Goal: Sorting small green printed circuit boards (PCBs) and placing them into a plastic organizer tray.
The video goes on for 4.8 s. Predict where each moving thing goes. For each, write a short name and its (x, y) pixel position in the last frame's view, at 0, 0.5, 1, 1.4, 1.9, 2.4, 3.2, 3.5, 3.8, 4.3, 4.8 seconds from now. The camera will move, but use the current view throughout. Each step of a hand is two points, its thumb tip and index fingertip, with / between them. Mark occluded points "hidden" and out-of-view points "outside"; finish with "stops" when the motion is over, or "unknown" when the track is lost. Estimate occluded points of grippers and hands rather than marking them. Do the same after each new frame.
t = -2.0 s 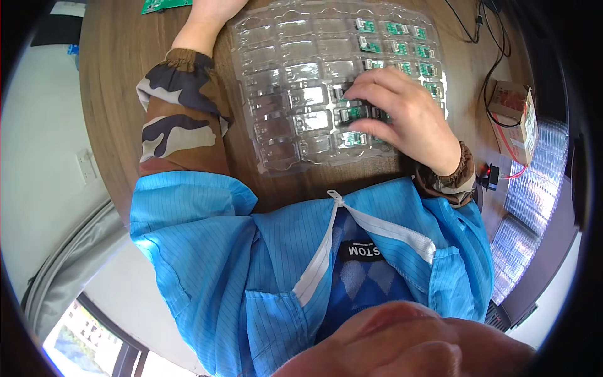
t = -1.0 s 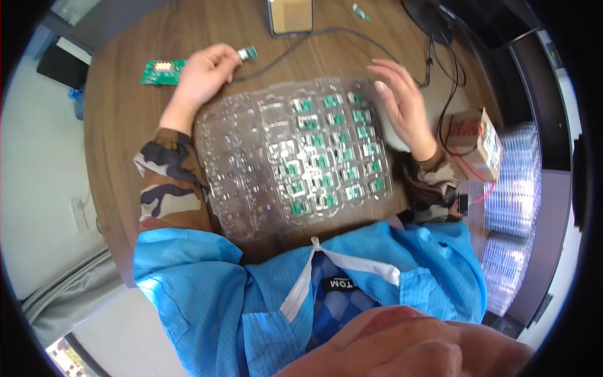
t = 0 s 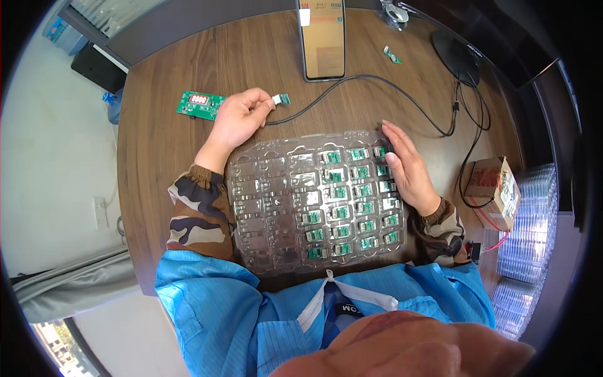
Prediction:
right hand: (388, 156)/(383, 130) (386, 157)/(383, 131) (386, 157)/(382, 132) (386, 159)/(382, 132) (384, 161)/(383, 133) (383, 163)/(382, 134) (470, 262)/(480, 246) (470, 257)/(479, 241) stops

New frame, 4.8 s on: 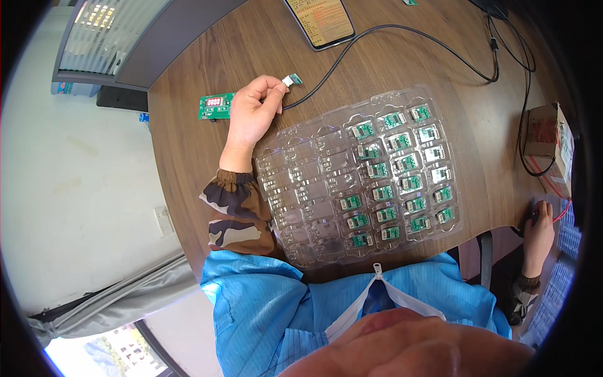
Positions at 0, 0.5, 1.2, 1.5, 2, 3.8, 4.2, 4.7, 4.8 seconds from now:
small green PCB with white connector: (294, 79) (305, 69) (351, 63) (375, 61) (410, 61) stops
small green PCB with white connector: (351, 202) (351, 202) (351, 202) (351, 202) (352, 192) (291, 65) stops
white flat ribbon cable: (286, 82) (299, 69) (300, 67) (300, 67) (300, 65) (289, 66) (285, 71) (290, 67) (290, 67)
left hand: (280, 89)/(286, 92) (291, 76)/(297, 81) unknown
right hand: (534, 224)/(539, 205) (422, 103)/(412, 83) (366, 38)/(367, 37) (372, 150)/(362, 140) (370, 182)/(365, 178) (404, 82)/(393, 66) (537, 226)/(546, 211) (535, 211)/(546, 199) (535, 210)/(546, 198)

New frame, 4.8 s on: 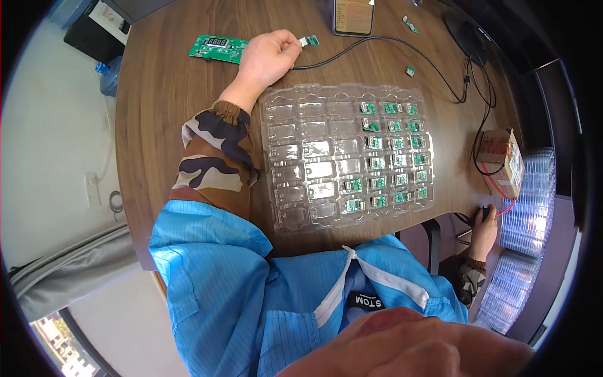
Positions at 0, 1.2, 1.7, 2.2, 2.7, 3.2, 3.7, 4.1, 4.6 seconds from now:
small green PCB with white connector: (410, 72) (410, 72) (410, 72) (410, 72) (410, 72) (412, 71) (451, 129) (529, 200) (560, 198)
small green PCB with white connector: (312, 41) (313, 41) (313, 41) (312, 45) (308, 49) (303, 42) (285, 43) (268, 40) (262, 39)
white flat ribbon cable: (302, 42) (304, 42) (304, 43) (302, 47) (298, 51) (292, 43) (275, 46) (260, 43) (253, 41)
left hand: (295, 47)/(293, 55) (296, 47)/(294, 54) (296, 48)/(293, 56) (292, 53)/(291, 59) (289, 57)/(287, 62) (286, 48)/(288, 53) (269, 46)/(270, 52) (259, 41)/(260, 48) (251, 39)/(251, 46)
right hand: (479, 215)/(489, 206) (480, 216)/(488, 208) (481, 215)/(491, 208) (404, 29)/(407, 9) (370, 3)/outside (414, 76)/(409, 66) (436, 129)/(435, 123) (517, 198)/(518, 194) (551, 199)/(555, 194)

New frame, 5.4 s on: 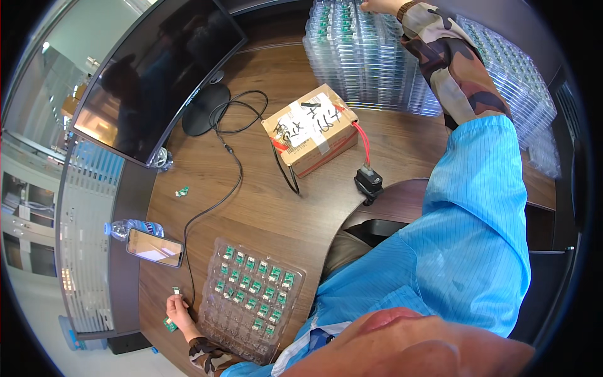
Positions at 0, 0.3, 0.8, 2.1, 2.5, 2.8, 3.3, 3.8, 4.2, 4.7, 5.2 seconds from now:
small green PCB with white connector: (176, 290) (178, 292) (180, 287) hidden hidden (185, 281) (185, 279) (183, 280) (186, 279) stops
white flat ribbon cable: (177, 295) (179, 296) (180, 292) hidden hidden (185, 286) stops
right hand: (434, 5)/outside outside (380, 129)/(365, 108) (259, 247)/(246, 236) (260, 246)/(245, 236) (258, 243)/(245, 234) (286, 227)/(276, 220) (380, 167)/(367, 151) (385, 167)/(370, 149) (388, 159)/(374, 144) (385, 156)/(374, 143)

